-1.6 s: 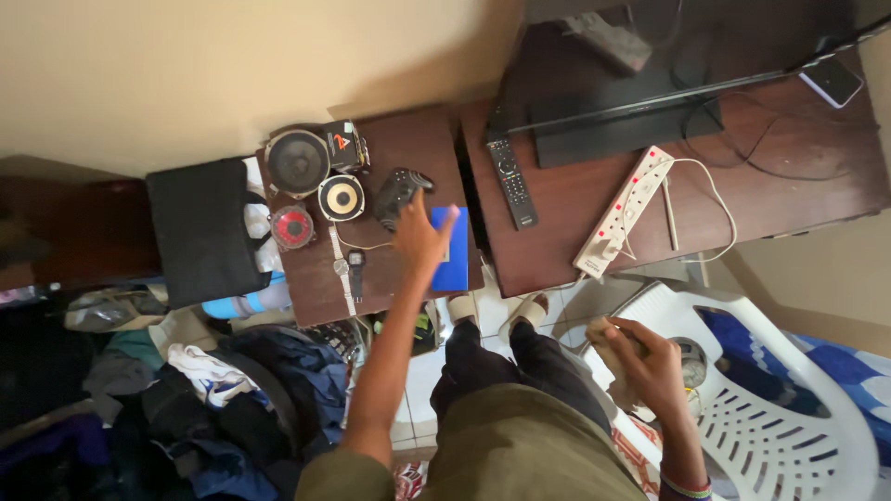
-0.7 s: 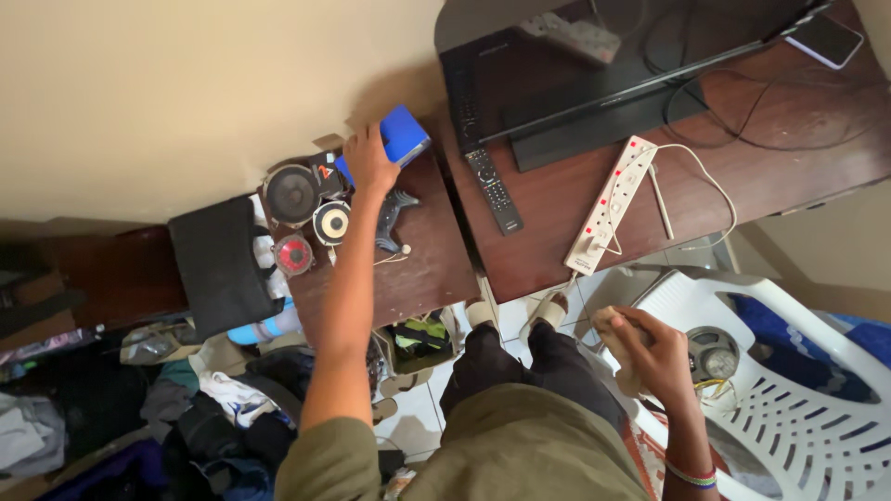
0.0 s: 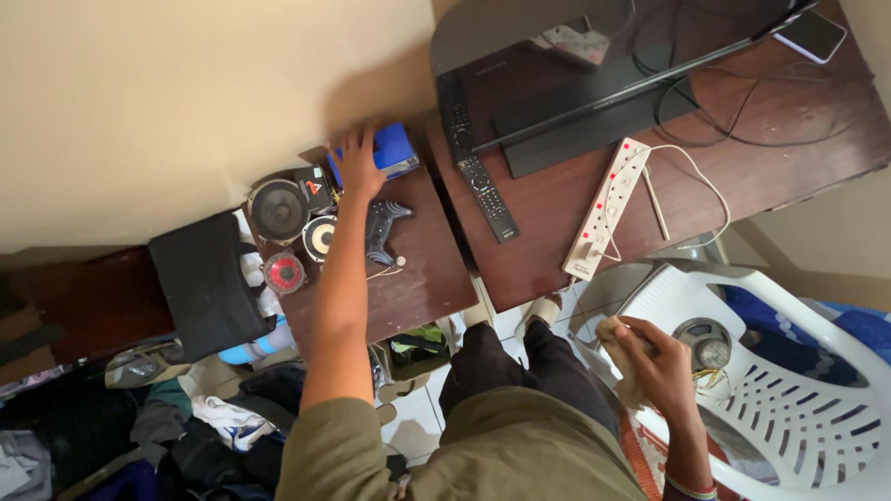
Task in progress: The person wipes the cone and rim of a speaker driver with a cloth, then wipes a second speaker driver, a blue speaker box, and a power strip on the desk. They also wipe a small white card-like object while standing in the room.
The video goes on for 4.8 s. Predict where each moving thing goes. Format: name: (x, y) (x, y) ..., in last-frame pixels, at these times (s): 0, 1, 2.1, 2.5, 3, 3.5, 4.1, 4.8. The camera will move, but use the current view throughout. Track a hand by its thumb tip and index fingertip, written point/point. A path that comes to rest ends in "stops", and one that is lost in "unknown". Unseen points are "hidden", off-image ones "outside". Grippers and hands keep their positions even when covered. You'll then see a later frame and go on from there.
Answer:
blue box: (379, 153) (625, 304) stops
black game controller: (383, 228) (404, 188) (574, 312) stops
white power strip: (606, 209) (606, 209) (606, 209) (606, 209) (606, 209) (606, 209) (734, 300) (714, 258)
beige cloth: (617, 351) (611, 349) (586, 420) outside (829, 499) (766, 413) (752, 367) (739, 273)
left hand: (380, 170)/(371, 129) (400, 207)/(399, 167) (511, 370)/(496, 342) (603, 326)/(602, 302) (663, 418)/(665, 400) (637, 343)/(634, 329) (666, 276)/(633, 234) (641, 255)/(627, 233)
right hand: (620, 333)/(621, 319) (613, 328)/(617, 316) (577, 392)/(574, 380) (722, 476)/(704, 462) (858, 468)/(844, 444) (767, 356)/(755, 333) (721, 334)/(723, 318) (676, 262)/(671, 245)

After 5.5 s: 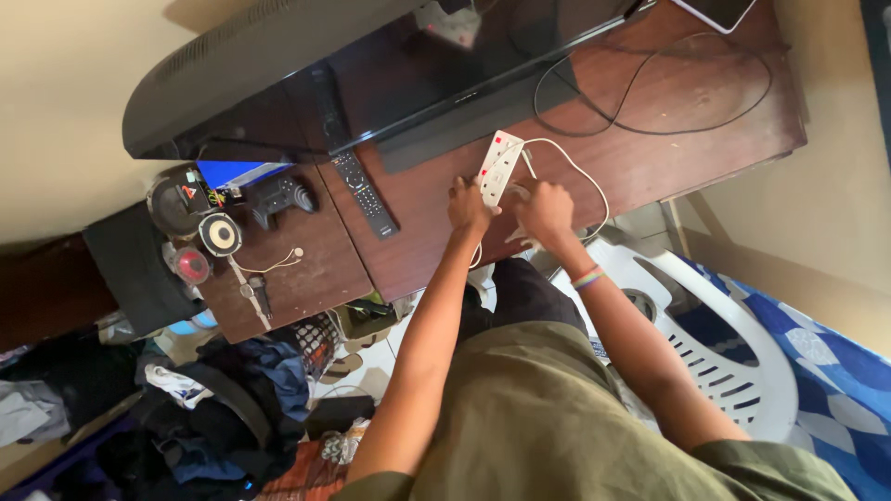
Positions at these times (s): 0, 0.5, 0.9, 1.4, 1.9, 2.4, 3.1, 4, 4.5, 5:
white power strip: (484, 192) (488, 206) (502, 210) (463, 238) (435, 245) (444, 238) (456, 246) (450, 246) (440, 256) (429, 255)
white charging cable: (575, 164) (573, 176) (585, 185) (526, 234) (481, 243) (487, 246) (499, 227) stops
beige cloth: (522, 220) (632, 251) (605, 254) (565, 329) (527, 328) (527, 320) (535, 321) stops
left hand: (497, 210)/(478, 182) (508, 213)/(484, 188) (518, 218)/(498, 185) (483, 236)/(433, 209) (448, 233)/(422, 227) (456, 224)/(408, 218) (444, 236)/(414, 227) (486, 300)/(454, 301) (478, 304)/(451, 310) (473, 295)/(445, 305)
right hand: (517, 199)/(518, 184) (592, 205)/(607, 201) (603, 236)/(613, 233) (556, 299)/(567, 306) (507, 294)/(516, 298) (511, 291)/(517, 289) (517, 287)/(528, 290) (515, 284)/(522, 287) (516, 293)/(524, 297) (516, 294)/(521, 294)

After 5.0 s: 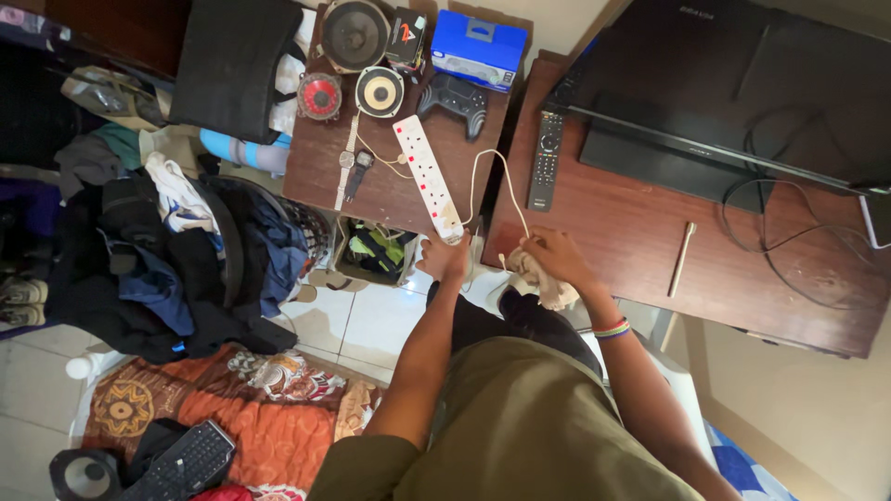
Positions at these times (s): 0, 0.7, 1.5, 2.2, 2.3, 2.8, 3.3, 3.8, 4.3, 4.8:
white power strip: (429, 181) (450, 145) stops
white charging cable: (504, 167) (548, 100) stops
beige cloth: (540, 277) (603, 212) (555, 317) (641, 426) (646, 438) (648, 444) outside outside outside outside
left hand: (469, 233)/(436, 236) (460, 262)/(449, 255) (575, 301)/(572, 301) (655, 413)/(649, 409) (670, 409)/(667, 412) (658, 432)/(650, 433) outside outside outside outside
right hand: (525, 241)/(527, 243) (612, 170)/(619, 166) (582, 311)/(582, 299) (674, 439)/(678, 435) (685, 449)/(688, 445) (661, 466)/(672, 485) outside outside outside outside

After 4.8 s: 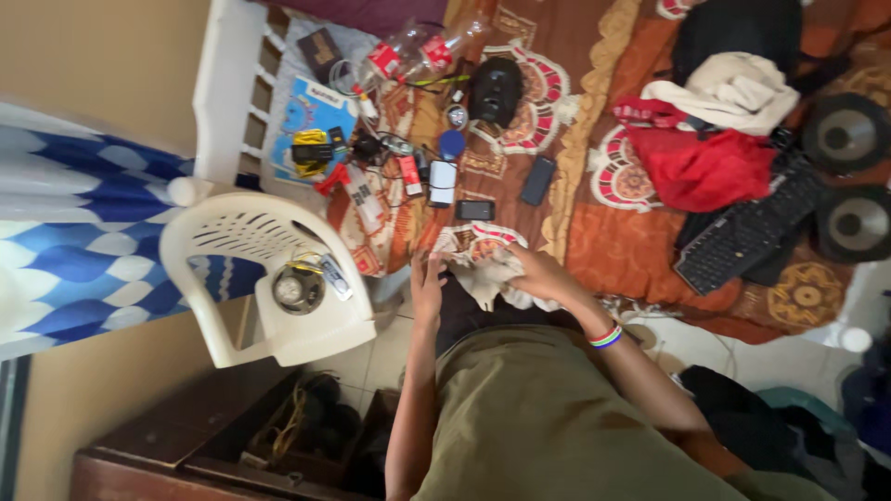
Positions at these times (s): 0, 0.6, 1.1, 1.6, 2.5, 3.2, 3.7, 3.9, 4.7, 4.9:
beige cloth: (494, 276) (480, 228) (478, 226) (477, 237) (479, 237) (510, 208) (439, 214) (409, 255) outside outside
white rectangular card-like object: (441, 182) (441, 182) (441, 182) (441, 182) (445, 159) (451, 225) (443, 247) (393, 256) (309, 443) (248, 497)
left hand: (432, 258)/(430, 249) (433, 200)/(428, 189) (441, 195)/(439, 182) (452, 168)/(421, 157) (458, 163)/(440, 168) (452, 219)/(448, 215) (424, 229)/(444, 213) (374, 271)/(411, 244) outside/(243, 456) outside
right hand: (512, 283)/(508, 247) (487, 234)/(496, 204) (472, 219)/(488, 213) (476, 227)/(491, 228) (478, 227)/(495, 230) (505, 200)/(522, 189) (449, 234)/(438, 217) (435, 294)/(417, 293) outside outside

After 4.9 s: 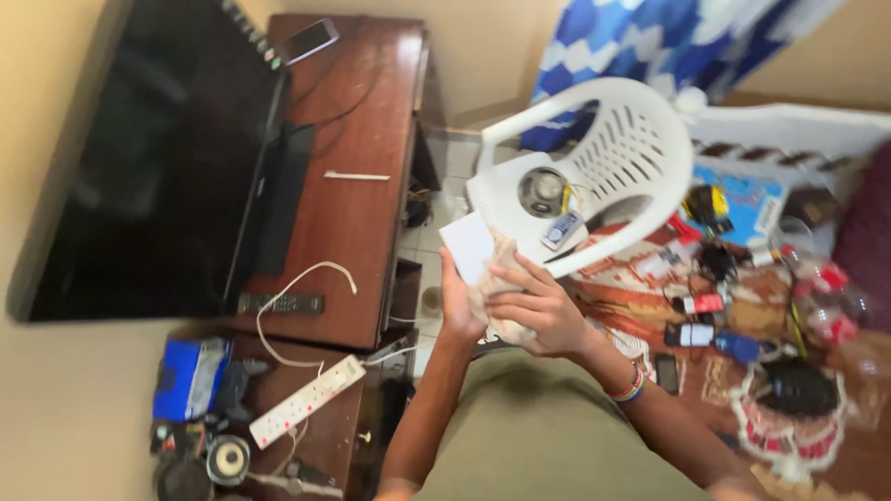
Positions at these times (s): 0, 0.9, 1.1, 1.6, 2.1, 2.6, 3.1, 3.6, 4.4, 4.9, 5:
beige cloth: (501, 289) (624, 324) (614, 293) (636, 291) (608, 368) (561, 342) (563, 350) (556, 320) (525, 322) (552, 322) (533, 318)
white rectangular card-like object: (471, 250) (543, 285) (579, 308) (554, 341) (527, 345) (521, 334) (499, 327) (498, 327) (498, 335) (497, 328) (497, 327)
left hand: (442, 251)/(489, 236) (526, 309)/(530, 259) (552, 324)/(553, 268) (524, 372)/(528, 316) (495, 377)/(501, 315) (483, 373)/(488, 309) (468, 375)/(460, 309) (466, 375)/(455, 315) (460, 385)/(452, 319) (460, 379)/(451, 314) (461, 375)/(453, 309)
right hand: (517, 320)/(496, 310) (635, 331)/(618, 331) (622, 303)/(597, 295) (631, 253)/(605, 248) (612, 362)/(584, 367) (569, 349)/(549, 356) (564, 338)/(534, 354) (561, 327)/(525, 338) (536, 323)/(501, 340) (555, 327)/(526, 338) (535, 316)/(506, 332)

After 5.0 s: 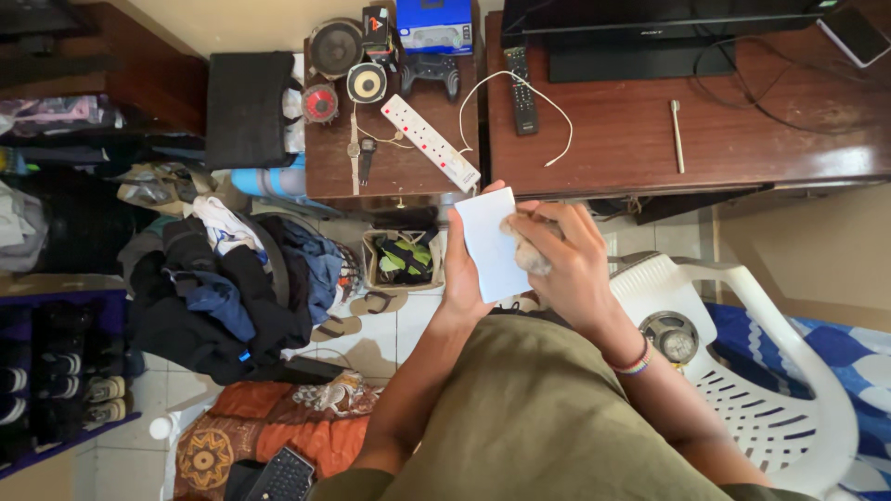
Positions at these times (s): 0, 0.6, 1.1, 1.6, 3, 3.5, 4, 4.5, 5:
beige cloth: (529, 246) (544, 269) (517, 253) (545, 273) (518, 269) (525, 252) (514, 253) (502, 264) (500, 281)
white rectangular card-like object: (491, 245) (494, 242) (503, 230) (527, 240) (500, 238) (499, 266) (492, 263) (493, 277) (487, 246)
left hand: (446, 211)/(501, 184) (447, 218)/(504, 179) (468, 232)/(507, 190) (512, 265)/(528, 206) (469, 230)/(513, 207) (469, 231)/(510, 208) (468, 233)/(509, 215) (462, 231)/(504, 214) (453, 227)/(496, 212)
right hand: (528, 253)/(510, 221) (540, 266)/(530, 228) (508, 272)/(504, 234) (536, 272)/(524, 236) (508, 265)/(506, 249) (506, 235)/(512, 225) (499, 237)/(501, 226) (494, 252)/(494, 242) (493, 280)/(482, 262)

